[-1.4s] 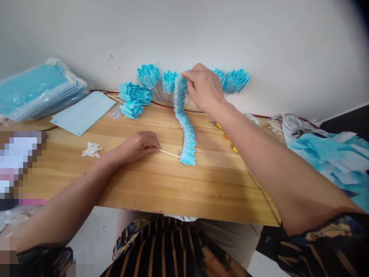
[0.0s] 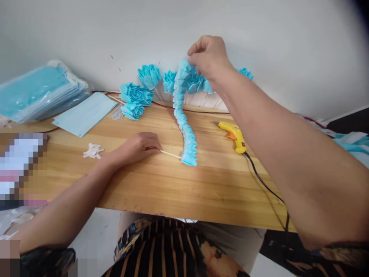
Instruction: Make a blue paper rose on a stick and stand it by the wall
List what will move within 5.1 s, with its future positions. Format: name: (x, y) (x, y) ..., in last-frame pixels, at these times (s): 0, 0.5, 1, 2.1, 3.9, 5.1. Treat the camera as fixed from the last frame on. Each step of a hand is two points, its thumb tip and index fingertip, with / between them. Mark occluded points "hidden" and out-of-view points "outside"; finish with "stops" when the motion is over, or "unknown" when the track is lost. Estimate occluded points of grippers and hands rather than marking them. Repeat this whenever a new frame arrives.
blue paper petal strip: (179, 114) (186, 133) (186, 133) (186, 133) (187, 138) (187, 138)
thin wooden stick: (170, 154) (170, 154) (170, 154) (170, 155) (166, 166) (166, 165)
yellow hot glue gun: (234, 133) (234, 133) (234, 133) (234, 133) (234, 133) (279, 141)
left hand: (161, 149)/(161, 153) (161, 149)/(161, 153) (161, 149)/(161, 153) (161, 149)/(162, 154) (159, 158)/(158, 161) (159, 157)/(157, 160)
right hand: (192, 63)/(189, 54) (192, 53)/(188, 50) (187, 113)/(180, 114) (175, 109)/(173, 110) (270, 130)/(262, 136) (267, 135)/(243, 135)

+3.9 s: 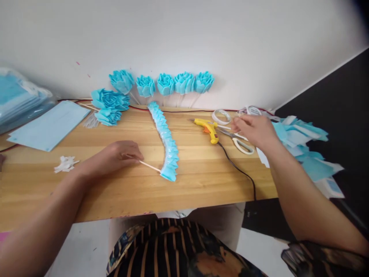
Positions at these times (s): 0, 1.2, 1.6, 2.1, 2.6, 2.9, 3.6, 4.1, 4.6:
yellow hot glue gun: (208, 128) (231, 126) (203, 118) (199, 130) (201, 124) (204, 126) (196, 142) (193, 149) (192, 150)
left hand: (142, 159)/(142, 162) (142, 159)/(140, 162) (141, 157)/(140, 162) (140, 154)/(139, 158) (140, 154)/(139, 159) (140, 154)/(139, 158) (136, 162)/(133, 169) stops
right hand: (233, 121)/(229, 127) (229, 125)/(212, 127) (201, 121)/(195, 122) (196, 131)/(192, 135) (197, 133)/(192, 125) (200, 135)/(197, 134) (197, 149)/(194, 155) (194, 156)/(193, 161) (193, 158)/(191, 161)

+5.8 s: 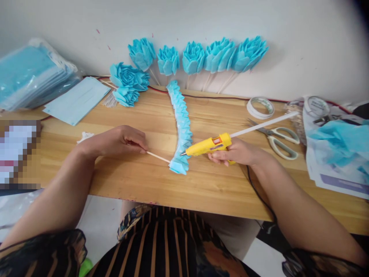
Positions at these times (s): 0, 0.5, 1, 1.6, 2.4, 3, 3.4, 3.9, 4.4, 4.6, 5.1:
yellow hot glue gun: (212, 146) (211, 146) (213, 146) (213, 144) (213, 142) (221, 138) (216, 140) (214, 142) (212, 143) stops
right hand: (210, 157)/(211, 160) (208, 158)/(210, 160) (211, 160)/(211, 162) (212, 157)/(208, 158) (212, 153)/(209, 157) (219, 150)/(211, 153) (212, 151)/(204, 151) (210, 154)/(204, 154) (208, 155)/(204, 154) stops

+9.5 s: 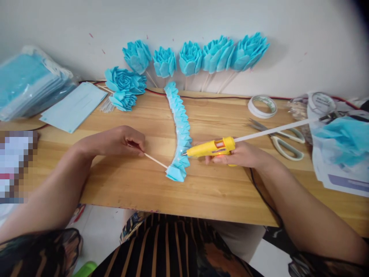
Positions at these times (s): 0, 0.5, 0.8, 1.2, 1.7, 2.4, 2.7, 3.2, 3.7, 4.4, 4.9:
yellow hot glue gun: (214, 148) (216, 143) stops
right hand: (211, 161)/(205, 160) (212, 155)/(207, 156) (212, 155)/(208, 157) (211, 155)/(208, 157) (210, 156)/(208, 157) (211, 155)/(207, 155) (212, 153)/(208, 155) (212, 153)/(208, 154) (212, 158)/(206, 154) stops

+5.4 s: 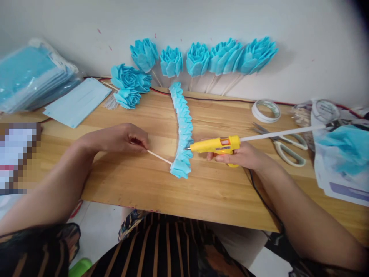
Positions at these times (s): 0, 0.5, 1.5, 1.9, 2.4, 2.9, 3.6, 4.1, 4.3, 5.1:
right hand: (214, 159)/(207, 157) (213, 159)/(207, 157) (213, 159)/(206, 157) (213, 160)/(206, 156) (213, 160)/(206, 156) (212, 160)/(206, 156) (213, 160)/(207, 157) (213, 160)/(207, 156) (213, 159)/(207, 156) (211, 152)/(208, 152)

